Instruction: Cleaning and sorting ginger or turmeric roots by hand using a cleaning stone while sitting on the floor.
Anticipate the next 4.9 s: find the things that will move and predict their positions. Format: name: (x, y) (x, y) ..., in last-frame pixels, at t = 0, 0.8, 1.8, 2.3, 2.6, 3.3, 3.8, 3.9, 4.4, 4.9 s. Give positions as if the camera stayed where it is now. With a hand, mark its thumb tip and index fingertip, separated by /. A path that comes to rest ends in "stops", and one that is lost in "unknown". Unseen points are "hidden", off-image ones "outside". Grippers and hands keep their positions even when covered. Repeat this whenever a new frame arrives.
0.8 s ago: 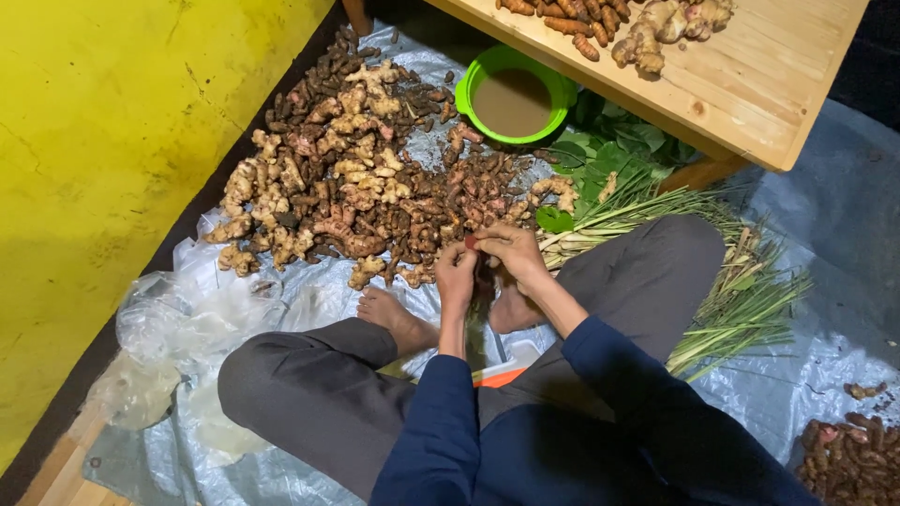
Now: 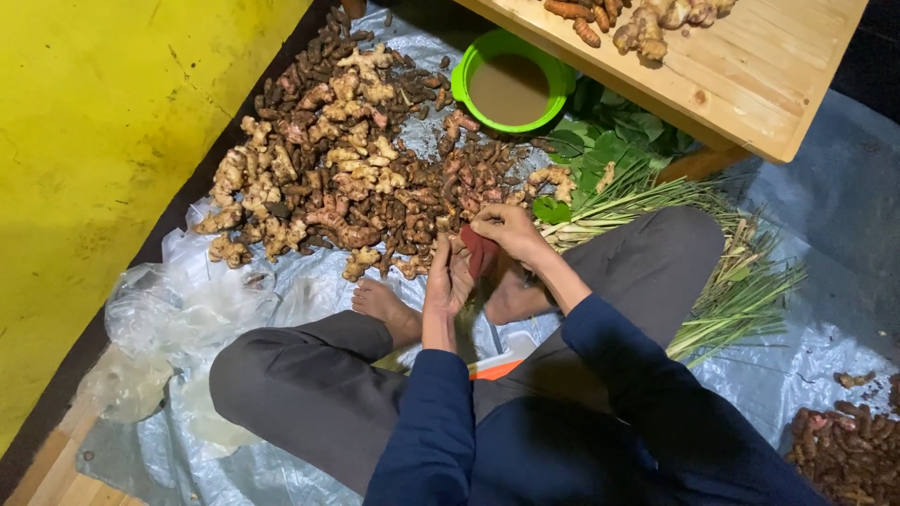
dark red scouring cloth: (478, 249) (478, 254) (389, 238) (399, 238) (398, 236) (414, 227) (442, 271) (445, 271) stops
small turmeric root: hidden hidden hidden hidden hidden (429, 242) (448, 229) (449, 235) (461, 241) (475, 243)
left hand: (443, 236)/(465, 238) (488, 252)/(484, 254) (368, 249)/(362, 261) (380, 250)/(387, 250) (383, 249)/(391, 249) (412, 233)/(420, 243) (435, 245)/(436, 260) (439, 246)/(442, 255) (445, 242)/(448, 252) (443, 254)/(442, 262)
right hand: (473, 226)/(472, 221) (474, 215)/(477, 206) (464, 210)/(466, 205) (449, 207)/(459, 204) (445, 209)/(455, 208) (427, 241)/(434, 259) (449, 237)/(449, 230) (450, 242)/(448, 233) (451, 247)/(448, 235) (474, 223)/(476, 222)

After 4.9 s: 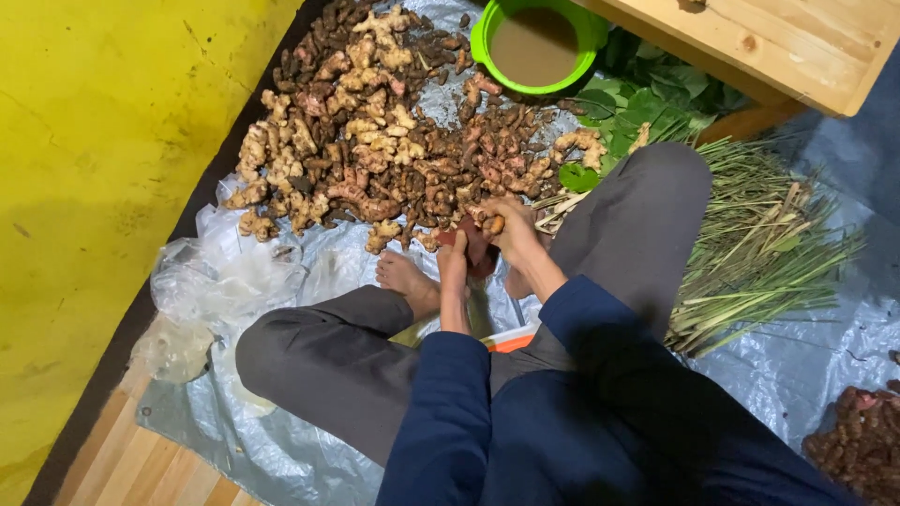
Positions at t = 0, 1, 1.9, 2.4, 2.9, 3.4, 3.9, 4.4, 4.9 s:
dark red scouring cloth: (470, 246) (467, 240) (453, 249) (449, 240) (454, 235) (452, 229) (467, 236) (457, 207) (467, 233)
small turmeric root: (491, 224) (473, 220) (559, 89) outside outside outside outside stops
left hand: (462, 234)/(462, 242) (474, 228)/(474, 232) (426, 229)/(430, 237) (413, 221)/(417, 237) (421, 234)/(432, 224) (423, 229)/(436, 228) (455, 212)/(469, 223) (431, 224)/(446, 222) (435, 238)/(458, 226)
right hand: (490, 202)/(493, 200) (477, 219)/(475, 211) (519, 160)/(512, 163) outside outside outside (462, 171)/(469, 166) (464, 220)/(469, 217) (456, 272)/(456, 265)

